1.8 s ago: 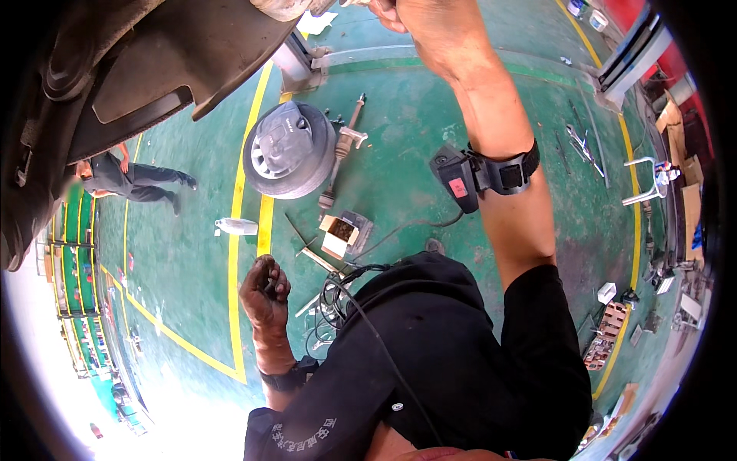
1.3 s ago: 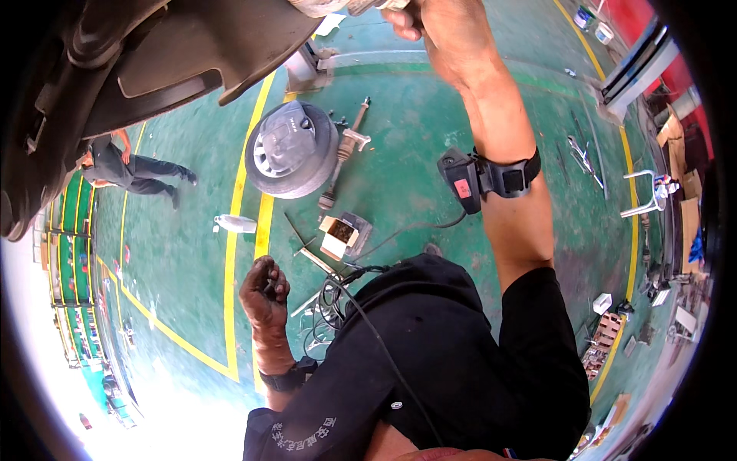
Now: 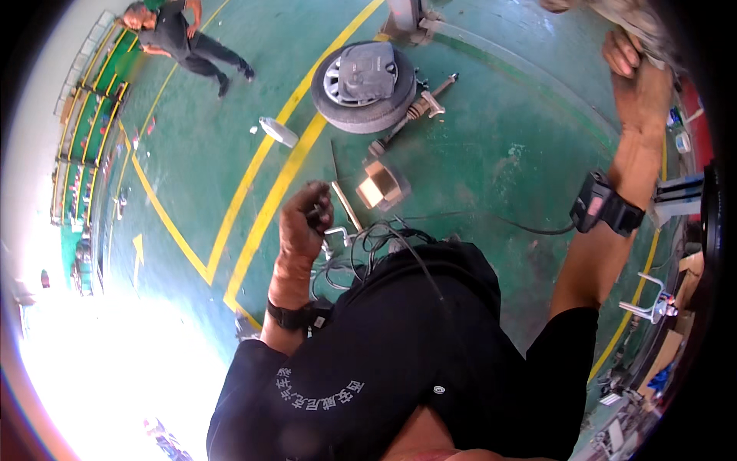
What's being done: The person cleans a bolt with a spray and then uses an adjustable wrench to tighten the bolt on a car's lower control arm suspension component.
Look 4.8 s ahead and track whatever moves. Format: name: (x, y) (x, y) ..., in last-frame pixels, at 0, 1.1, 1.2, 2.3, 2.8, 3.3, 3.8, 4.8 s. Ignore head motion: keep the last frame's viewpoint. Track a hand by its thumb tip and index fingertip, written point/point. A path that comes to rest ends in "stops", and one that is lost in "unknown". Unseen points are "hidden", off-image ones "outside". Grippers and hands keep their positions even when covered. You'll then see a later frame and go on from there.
left hand: (314, 186)/(325, 189) (270, 207)/(279, 208) (271, 207)/(280, 207) (272, 208)/(280, 210) (268, 207)/(276, 209) (265, 214)/(272, 215) (267, 217)/(273, 218) (259, 214)/(265, 219)

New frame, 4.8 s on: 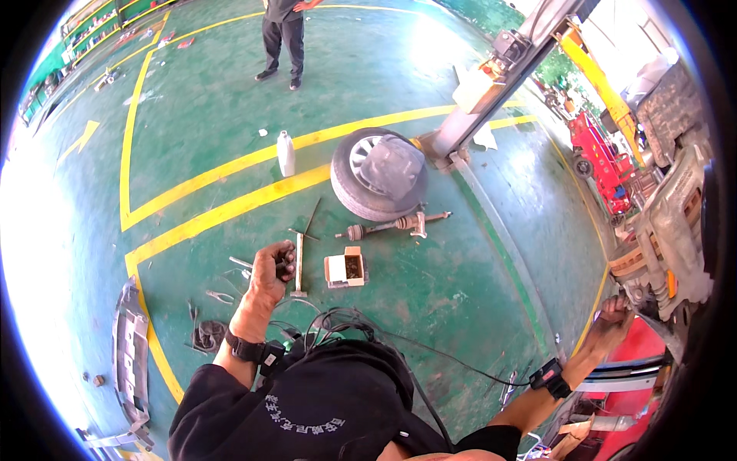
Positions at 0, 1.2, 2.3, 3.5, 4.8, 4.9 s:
left hand: (289, 241)/(292, 250) (295, 242)/(298, 248) (285, 240)/(285, 247) (290, 234)/(295, 239) (270, 248)/(275, 252) (264, 250)/(270, 253)
right hand: (643, 306)/(632, 308) (639, 311)/(629, 315) (639, 319)/(623, 326) (641, 309)/(624, 312) (655, 288)/(649, 272) (657, 288)/(650, 271)

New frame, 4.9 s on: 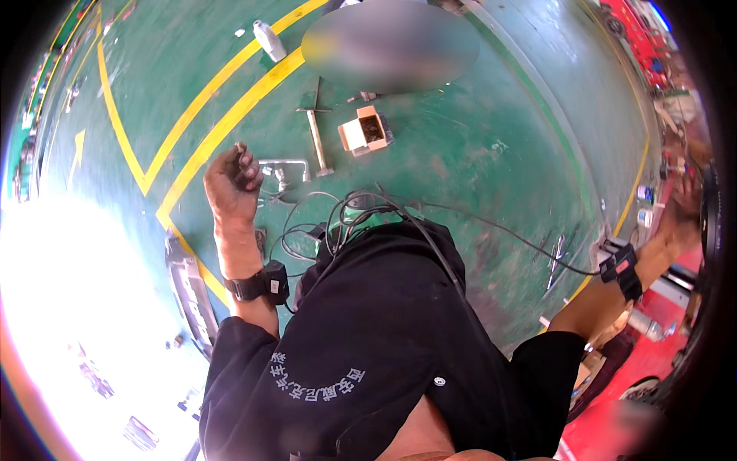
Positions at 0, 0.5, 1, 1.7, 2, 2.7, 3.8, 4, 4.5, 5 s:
small metal bolt: (240, 146) (209, 168) (209, 167) (210, 167) (213, 161) (214, 160) (215, 162) (216, 163) (215, 163) hidden
left hand: (233, 147)/(242, 148) (205, 170)/(212, 167) unknown
right hand: (705, 194)/(699, 168) (698, 182)/(692, 159) (689, 183)/(686, 163) (696, 181)/(689, 162) (693, 177)/(685, 168) (698, 191)/(695, 174) (701, 184)/(692, 173) (701, 188)/(693, 178) (699, 182)/(691, 172) (688, 174)/(680, 166)

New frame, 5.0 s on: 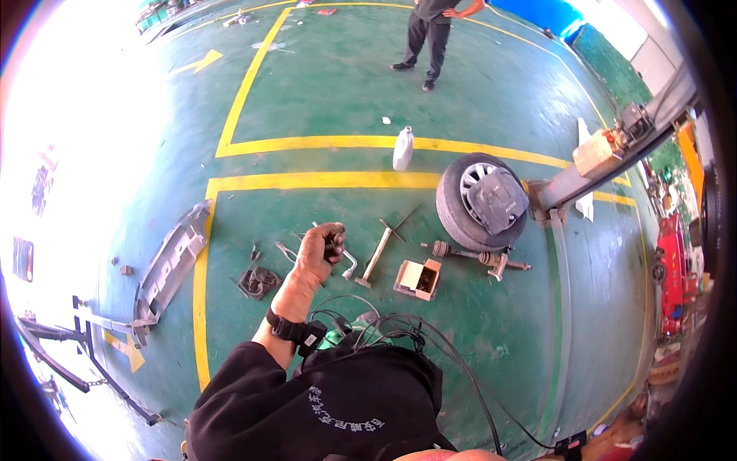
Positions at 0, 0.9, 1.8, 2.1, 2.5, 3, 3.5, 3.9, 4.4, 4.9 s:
left hand: (336, 224)/(338, 229) (236, 190)/(242, 195) (95, 237)/(128, 254) (78, 290)/(113, 269) (260, 181)/(266, 201) (242, 186)/(248, 204) (153, 197)/(175, 222) (259, 185)/(269, 210) (289, 186)/(300, 206) (297, 178)/(306, 200)
right hand: (653, 397)/(649, 391) (647, 408)/(646, 402) (642, 417)/(645, 405) unknown

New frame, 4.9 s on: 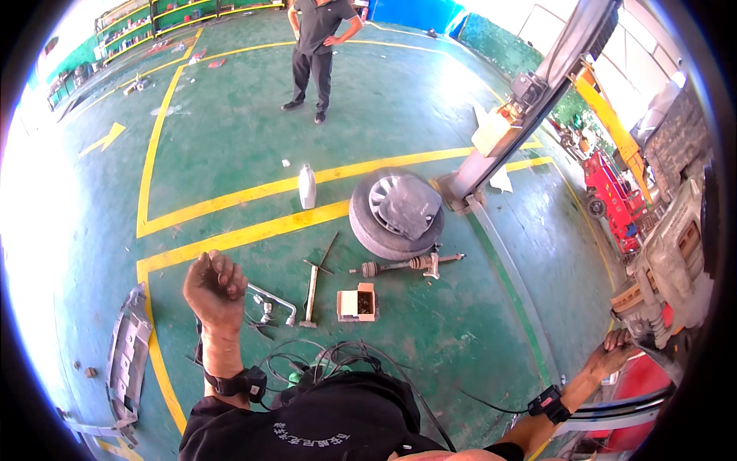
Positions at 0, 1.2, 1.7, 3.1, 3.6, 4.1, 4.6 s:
small metal bolt: hidden hidden hidden (158, 302) (243, 393) outside outside
left hand: (202, 252)/(214, 269) (54, 358)/(67, 377) (210, 382)/(212, 383) (152, 299)/(165, 297) (239, 401)/(249, 392) outside outside
right hand: (632, 335)/(624, 340) (633, 316)/(632, 319) (548, 315)/(543, 324) (385, 321)/(381, 334) (271, 422)/(275, 422) outside outside

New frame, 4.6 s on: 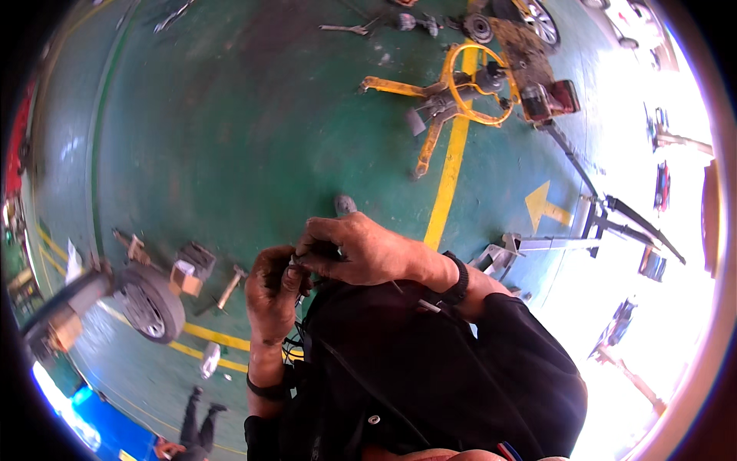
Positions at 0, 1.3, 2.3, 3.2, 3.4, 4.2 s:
small metal bolt: (295, 260) outside outside outside outside hidden
left hand: (298, 266)/(295, 251) outside outside outside outside unknown
right hand: (313, 263)/(308, 249) outside outside outside outside unknown

